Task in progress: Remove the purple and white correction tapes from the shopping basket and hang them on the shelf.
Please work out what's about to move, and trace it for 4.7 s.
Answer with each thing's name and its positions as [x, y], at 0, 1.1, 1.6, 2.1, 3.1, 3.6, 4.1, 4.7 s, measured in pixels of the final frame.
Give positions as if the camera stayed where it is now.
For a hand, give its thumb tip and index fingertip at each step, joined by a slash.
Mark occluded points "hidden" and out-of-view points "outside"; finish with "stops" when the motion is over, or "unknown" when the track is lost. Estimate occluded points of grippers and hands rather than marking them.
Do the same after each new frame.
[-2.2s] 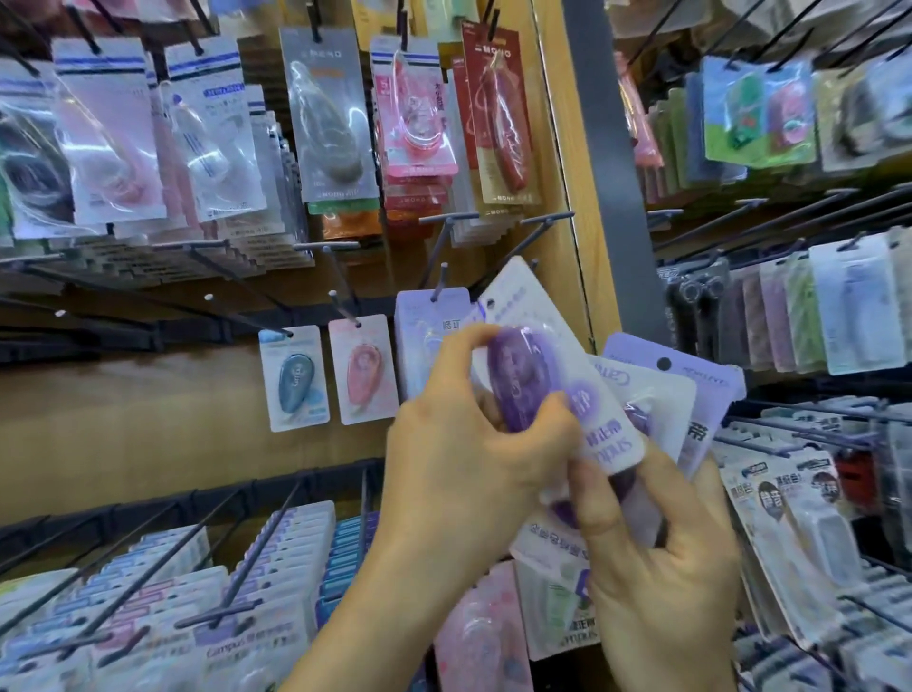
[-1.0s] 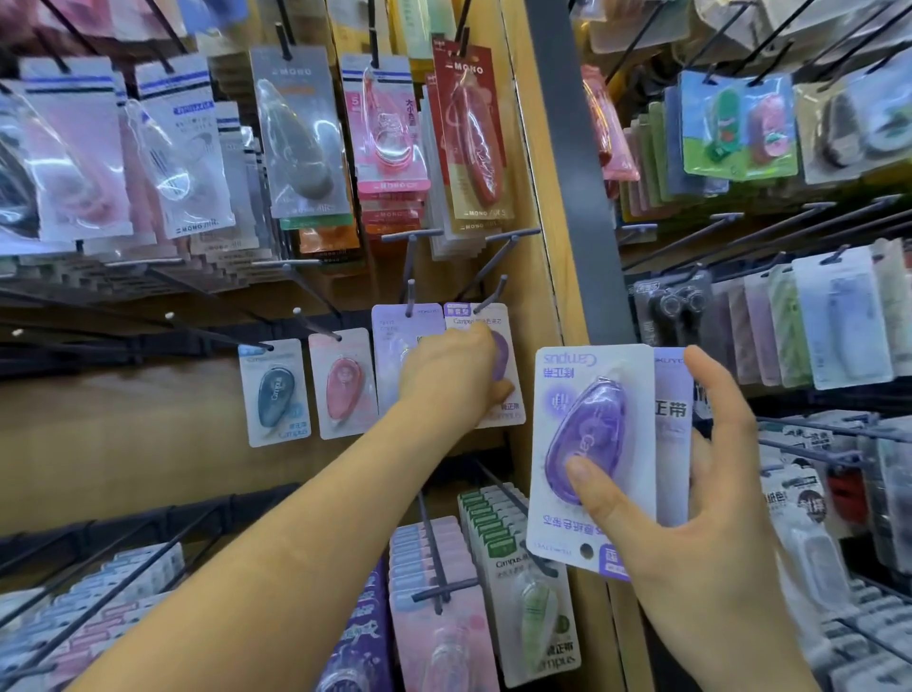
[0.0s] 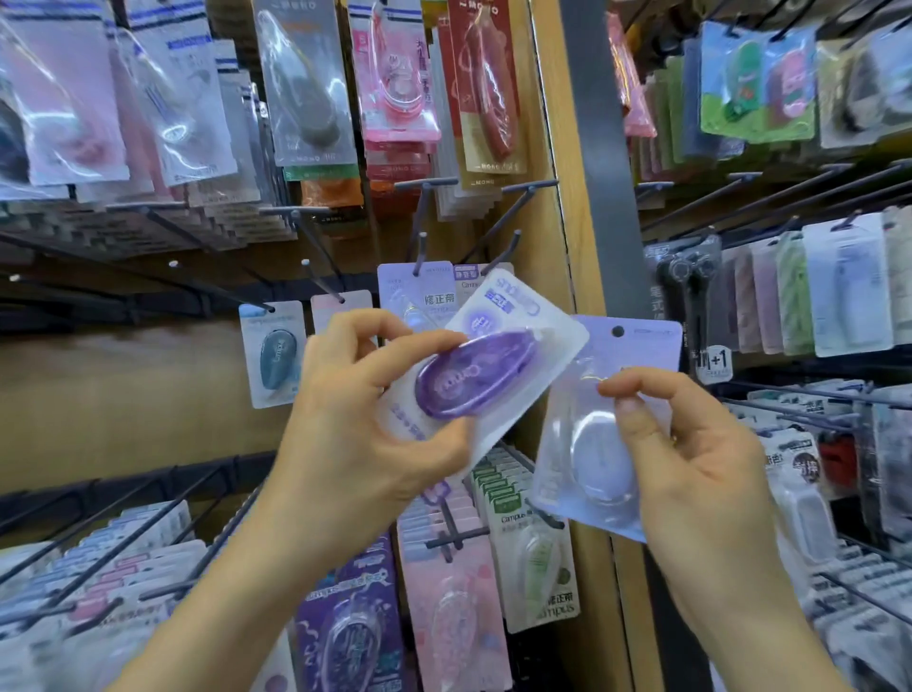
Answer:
purple correction tape pack: [479, 374] [511, 355] [531, 313] [499, 326] [482, 314] stops
white correction tape in lavender pack: [606, 428] [575, 462] [613, 437] [637, 402] [507, 424] [401, 328] [417, 307] [415, 325]
left hand: [471, 421]/[473, 336] [545, 376]/[520, 285] [541, 319]/[530, 233] [502, 343]/[492, 288] [524, 465]/[493, 385] [453, 355]/[408, 251] [472, 321]/[436, 250] [381, 307]/[383, 268]
right hand: [608, 389]/[599, 394] [592, 433]/[594, 425] [594, 409]/[609, 396] [607, 429]/[686, 318] [550, 387]/[527, 451] [489, 396]/[438, 401] [458, 365]/[438, 385] [466, 385]/[461, 340]

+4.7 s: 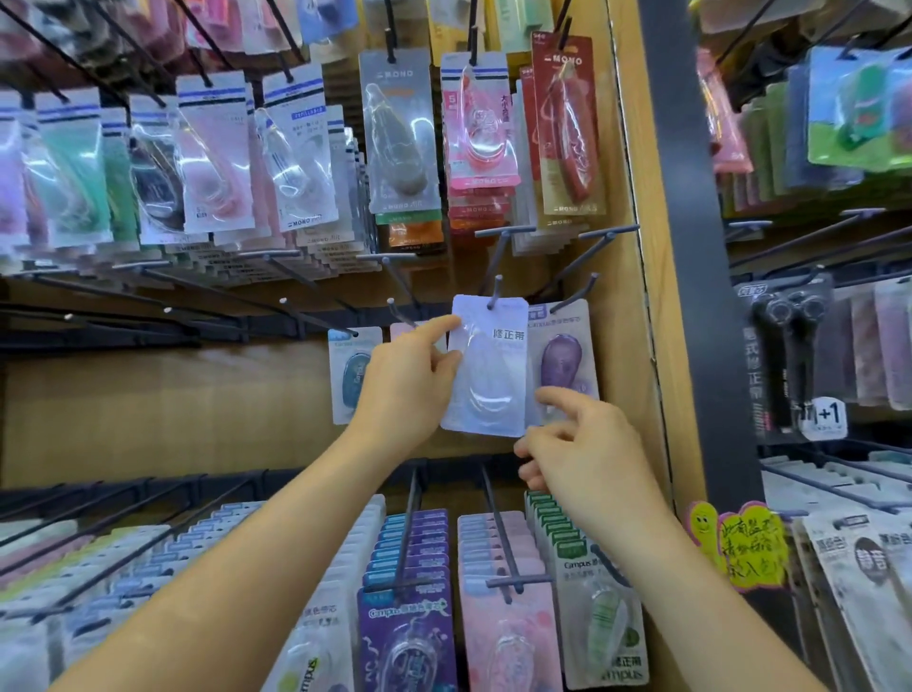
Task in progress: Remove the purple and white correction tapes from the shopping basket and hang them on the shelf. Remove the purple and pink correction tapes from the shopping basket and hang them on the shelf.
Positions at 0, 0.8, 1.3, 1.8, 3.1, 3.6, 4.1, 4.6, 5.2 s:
white correction tape in lavender pack: [487, 365] [392, 431] hidden hidden hidden hidden hidden hidden hidden
left hand: [455, 342]/[459, 304] [114, 625]/[171, 609] unknown
right hand: [534, 424]/[531, 378] outside unknown

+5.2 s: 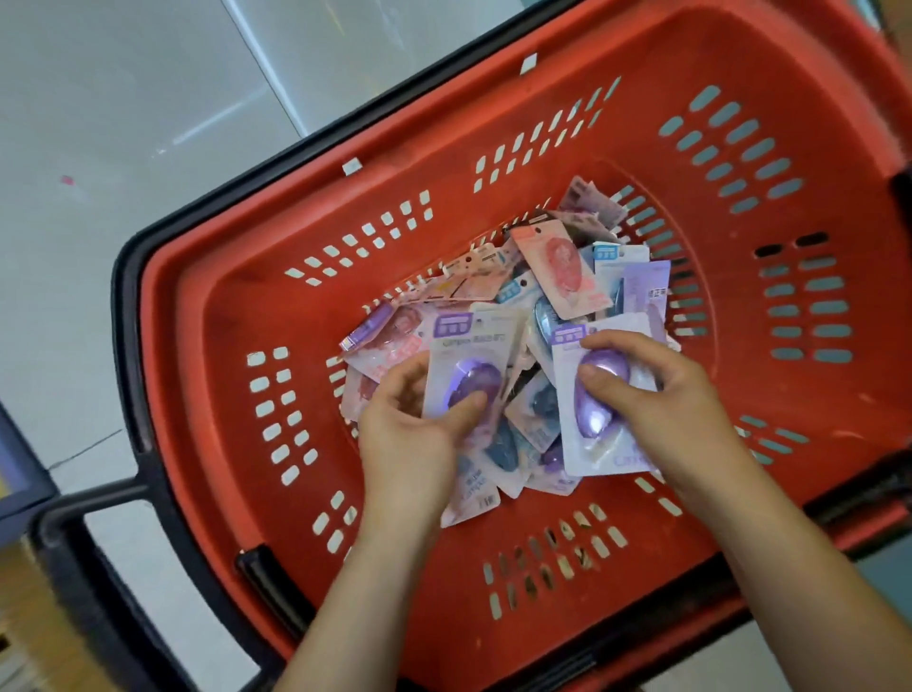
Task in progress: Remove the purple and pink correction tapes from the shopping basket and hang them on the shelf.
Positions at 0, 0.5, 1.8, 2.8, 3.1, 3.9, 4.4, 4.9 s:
purple correction tape pack: [604, 395] [712, 511] hidden hidden hidden hidden hidden hidden
pink correction tape pack: [506, 328] [591, 397] hidden hidden hidden hidden hidden hidden
left hand: [483, 396]/[462, 359] [522, 412]/[571, 418] unknown
right hand: [580, 370]/[577, 347] [659, 403]/[621, 354] unknown

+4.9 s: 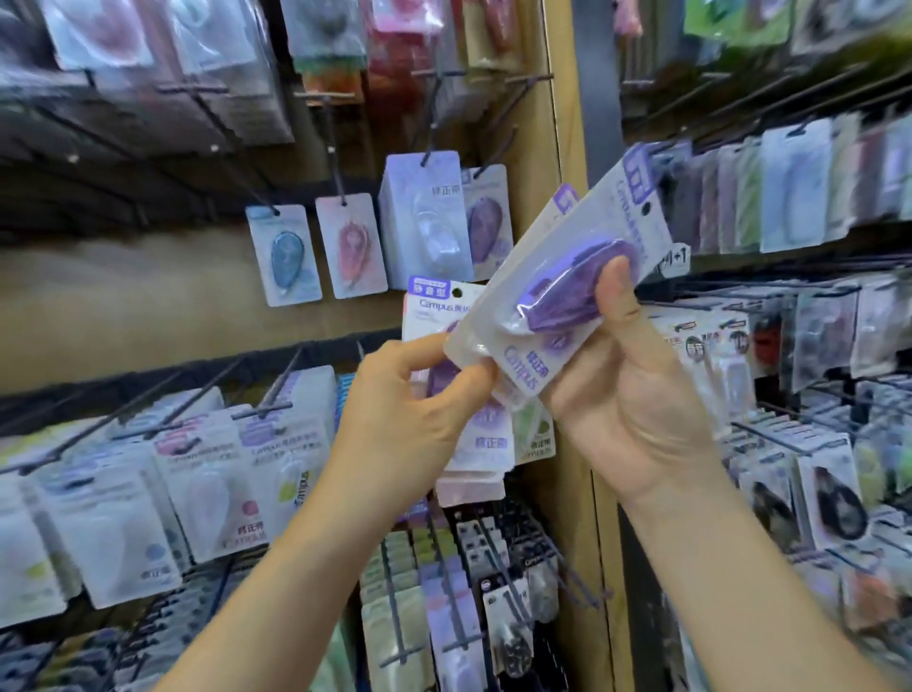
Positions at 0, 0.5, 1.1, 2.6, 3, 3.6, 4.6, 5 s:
purple correction tape pack: [459, 385] [396, 356] [371, 312] [362, 263] [418, 254] [412, 258] [408, 265] [438, 255]
purple correction tape pack: [567, 278] [412, 217] [380, 189] [464, 197] [471, 175] [513, 184] [481, 208] [480, 184]
purple correction tape pack: [534, 235] [554, 227] [524, 184] hidden hidden hidden hidden hidden
pink correction tape pack: [470, 489] [405, 407] [374, 366] [381, 334] [434, 328] [426, 335] [415, 349] [451, 346]
left hand: [496, 369]/[508, 391] [401, 281]/[413, 298] [369, 235]/[384, 257] [378, 220]/[388, 231] [446, 211]/[458, 232] [431, 252]/[453, 225] [437, 272]/[378, 174] [445, 259]/[442, 238]
right hand: [589, 255]/[542, 243] [551, 194]/[563, 151] [519, 157]/[519, 129] [492, 161]/[509, 124] [449, 215]/[472, 160] [487, 196]/[522, 151] [483, 219]/[493, 217] [450, 299]/[479, 193]

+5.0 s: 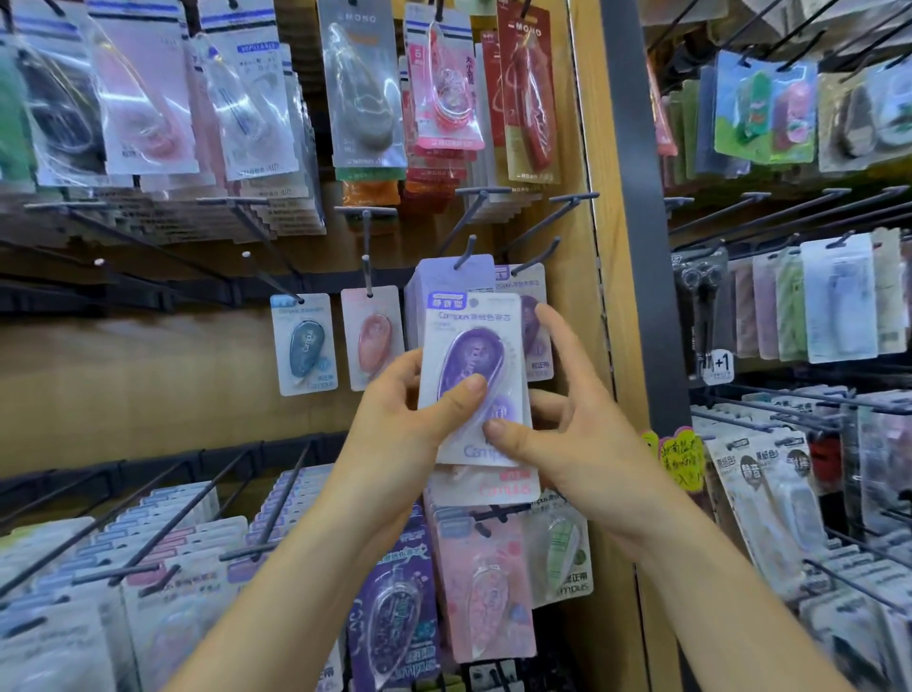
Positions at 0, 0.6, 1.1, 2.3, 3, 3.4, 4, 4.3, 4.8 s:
purple correction tape pack: [475, 377] [438, 356] [465, 414] [577, 299] [589, 326] [582, 306] [559, 317] [530, 320] [527, 322]
pink correction tape pack: [484, 482] [578, 396] [571, 404] [652, 397] [674, 380] [657, 368] [665, 342] [676, 334] [616, 357]
left hand: [484, 385]/[478, 355] [445, 381]/[434, 332] [451, 431]/[487, 372] [597, 305]/[585, 236] [532, 350]/[599, 321] [580, 342]/[588, 269] [570, 330]/[559, 285] [529, 324]/[528, 296] [533, 258]/[578, 267]
right hand: [486, 426]/[520, 309] [560, 376]/[547, 361] [523, 430]/[531, 439] [616, 390]/[625, 329] [616, 358]/[630, 372] [596, 343]/[590, 358] [613, 376]/[681, 260] [636, 363]/[765, 256] [634, 383]/[642, 308]

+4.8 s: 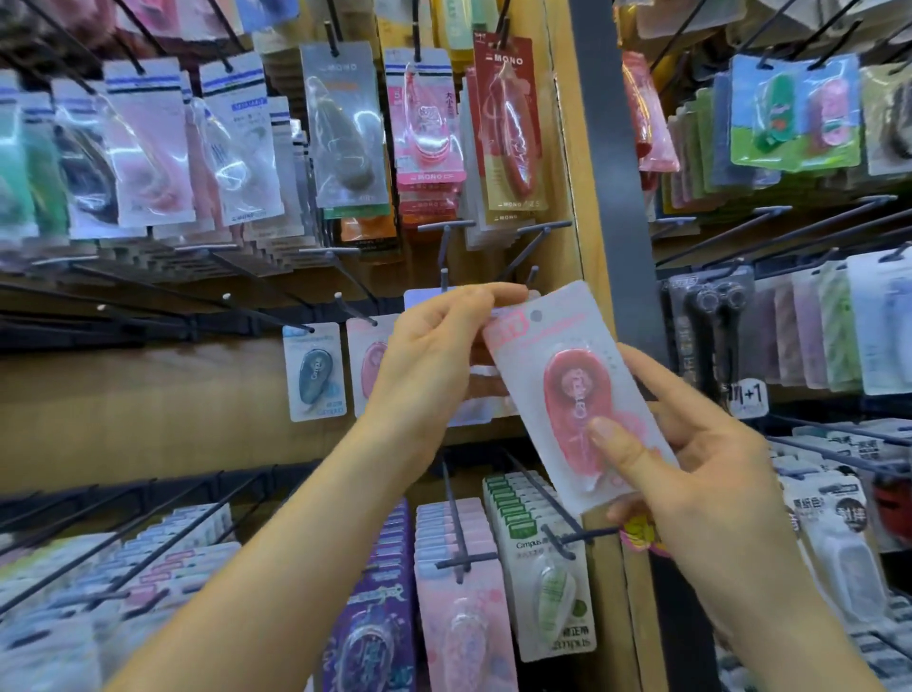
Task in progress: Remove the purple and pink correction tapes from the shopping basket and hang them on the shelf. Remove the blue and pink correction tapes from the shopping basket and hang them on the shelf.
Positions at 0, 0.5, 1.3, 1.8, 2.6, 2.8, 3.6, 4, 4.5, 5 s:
pink correction tape pack: [577, 399] [374, 418] [346, 370] [355, 375] [363, 370] [363, 370] hidden hidden hidden hidden
left hand: [494, 293]/[538, 302] [352, 318]/[361, 330] [313, 274]/[341, 292] [330, 350]/[335, 362] [326, 376]/[330, 397] [249, 458]/[269, 464] unknown
right hand: [592, 430]/[604, 346] [409, 441]/[437, 492] [386, 423]/[374, 446] [393, 420]/[377, 417] [385, 490]/[366, 473] [340, 506]/[317, 491] unknown

